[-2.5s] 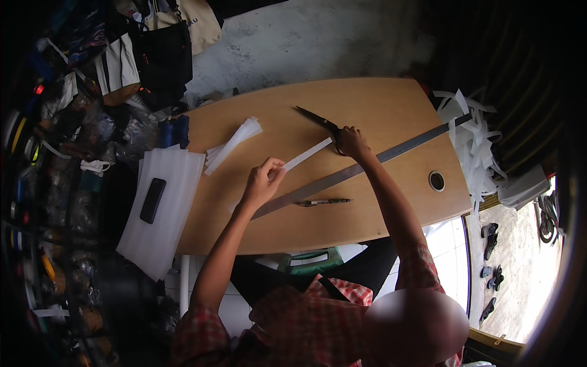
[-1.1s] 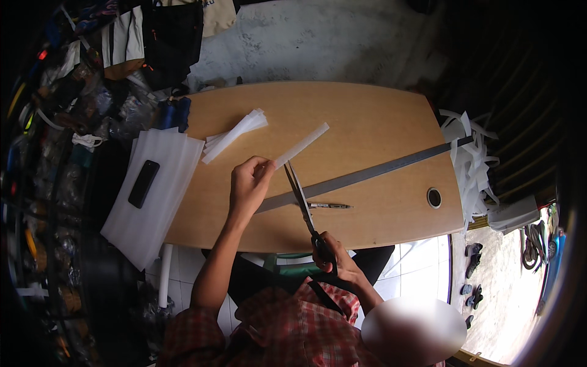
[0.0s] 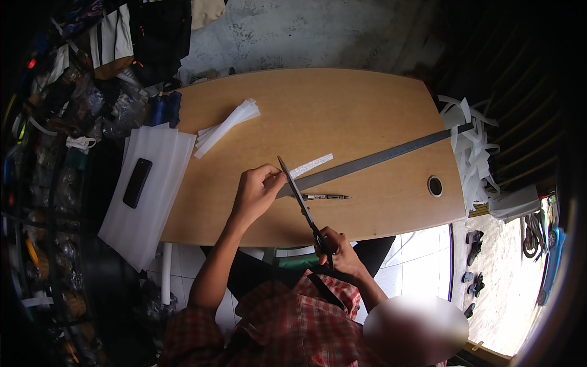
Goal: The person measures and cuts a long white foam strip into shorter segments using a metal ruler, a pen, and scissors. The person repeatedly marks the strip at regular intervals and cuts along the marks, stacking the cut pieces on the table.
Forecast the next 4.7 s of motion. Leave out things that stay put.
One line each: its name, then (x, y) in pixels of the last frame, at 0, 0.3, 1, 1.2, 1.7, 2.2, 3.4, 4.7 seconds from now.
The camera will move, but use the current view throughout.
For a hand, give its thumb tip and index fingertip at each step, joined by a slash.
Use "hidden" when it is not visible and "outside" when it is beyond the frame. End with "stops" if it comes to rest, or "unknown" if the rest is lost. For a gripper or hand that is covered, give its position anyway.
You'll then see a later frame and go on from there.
large black scissors: (311, 223) (316, 216) (340, 208) (347, 185) (342, 140) (342, 127) stops
long white foam strip: hidden hidden hidden hidden hidden hidden (450, 138) (530, 86)
short white foam offcut: (312, 165) (304, 138) (304, 138) (304, 138) (304, 138) (305, 150) (344, 110) (344, 110)
white foam segment: (277, 179) (261, 156) (227, 125) (235, 120) (241, 113) (226, 121) hidden hidden
left hand: (284, 176)/(281, 180) (263, 151)/(264, 157) (237, 109)/(234, 105) (242, 133)/(233, 113) (234, 127)/(233, 107) (299, 152)/(305, 143) (360, 180)/(368, 166) (364, 179)/(372, 166)
right hand: (314, 254)/(317, 244) (318, 252)/(324, 243) (336, 245)/(344, 236) (343, 220)/(353, 213) (346, 165)/(361, 155) (357, 144)/(359, 131) (444, 139)/(443, 139) unknown

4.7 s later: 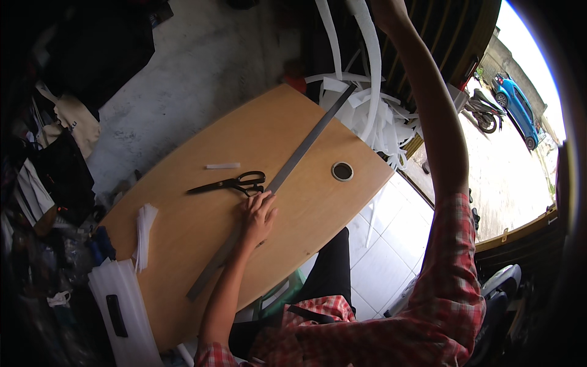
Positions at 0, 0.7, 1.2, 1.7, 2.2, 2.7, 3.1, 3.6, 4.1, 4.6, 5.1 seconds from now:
pen: (241, 254) (241, 254) (241, 254) (241, 254) (241, 254) (241, 254) (241, 254) (269, 225) (242, 250) stops
long white foam strip: (360, 11) (183, 91) (186, 134) (226, 112) (274, 116) (247, 200) (238, 212) (246, 201) (237, 211) (238, 212) (241, 207)
left hand: (275, 211)/(274, 196) (198, 221)/(215, 213) (109, 267)/(112, 276) (143, 277)/(144, 286) (182, 267)/(183, 269) (204, 260)/(201, 258) (193, 294)/(189, 288) (201, 264)/(198, 258) (192, 294)/(189, 287) (194, 294)/(190, 288) (200, 294)/(197, 282)
right hand: outside (164, 62)/(208, 57) (301, 40)/(284, 23) (347, 3)/outside (350, 25)/(353, 15) (251, 191)/(246, 187) (243, 220)/(246, 217) (260, 234)/(261, 228) (243, 251)/(227, 245) stops

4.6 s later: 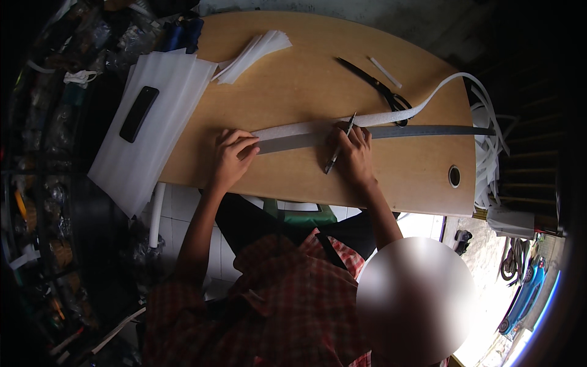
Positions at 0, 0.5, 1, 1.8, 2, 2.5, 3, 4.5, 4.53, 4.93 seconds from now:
pen: (340, 144) (343, 146) (353, 145) (379, 128) (379, 127) (371, 128) (369, 128) (355, 151) stops
long white foam strip: (376, 119) (381, 118) (385, 117) (389, 116) (389, 118) (389, 120) (388, 119) (393, 117) (393, 115) (397, 102)
left hand: (254, 148)/(256, 139) (261, 153)/(271, 140) (296, 147)/(308, 131) (316, 140)/(331, 129) (317, 143)/(331, 130) (315, 143)/(329, 130) (315, 144)/(328, 130) (320, 140)/(331, 128) (320, 138)/(330, 126) (317, 121)/(314, 114)
right hand: (336, 148)/(335, 133) (337, 150)/(337, 135) (344, 143)/(342, 128) (367, 114)/(351, 113) (355, 111)/(347, 117) (345, 117)/(349, 124) (344, 120)/(347, 126) (356, 164)/(361, 151) (356, 163)/(362, 149) (397, 119)/(400, 111)

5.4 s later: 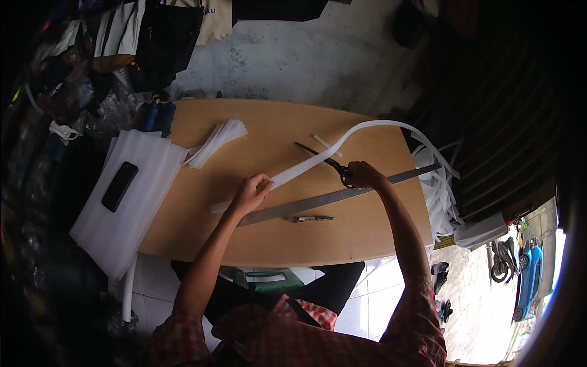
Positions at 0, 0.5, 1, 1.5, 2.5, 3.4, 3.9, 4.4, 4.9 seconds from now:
large black scissors: (334, 164) (347, 220) (314, 226) (320, 230) (311, 238) (340, 210) (341, 212) (342, 212) (338, 215)
long white foam strip: (333, 150) (340, 143) (350, 161) (353, 169) (351, 148) stops
white foam segment: hidden hidden hidden hidden (277, 192) (219, 139) (232, 138) (260, 143) (260, 143)
left hand: (274, 181)/(270, 186) (272, 172)/(270, 176) (284, 176)/(279, 182) (291, 186)/(287, 189) (284, 185)/(281, 192) (227, 150)/(221, 124) (243, 144)/(248, 121) (355, 175)/(360, 137) (397, 277)/(445, 226)
right hand: (345, 179)/(352, 177) (374, 249)/(350, 240) (309, 278)/(313, 262) (318, 280)/(311, 263) (298, 275)/(306, 268) (331, 251)/(327, 247) (328, 251)/(324, 248) (336, 247)/(328, 244) (336, 245)/(329, 243)

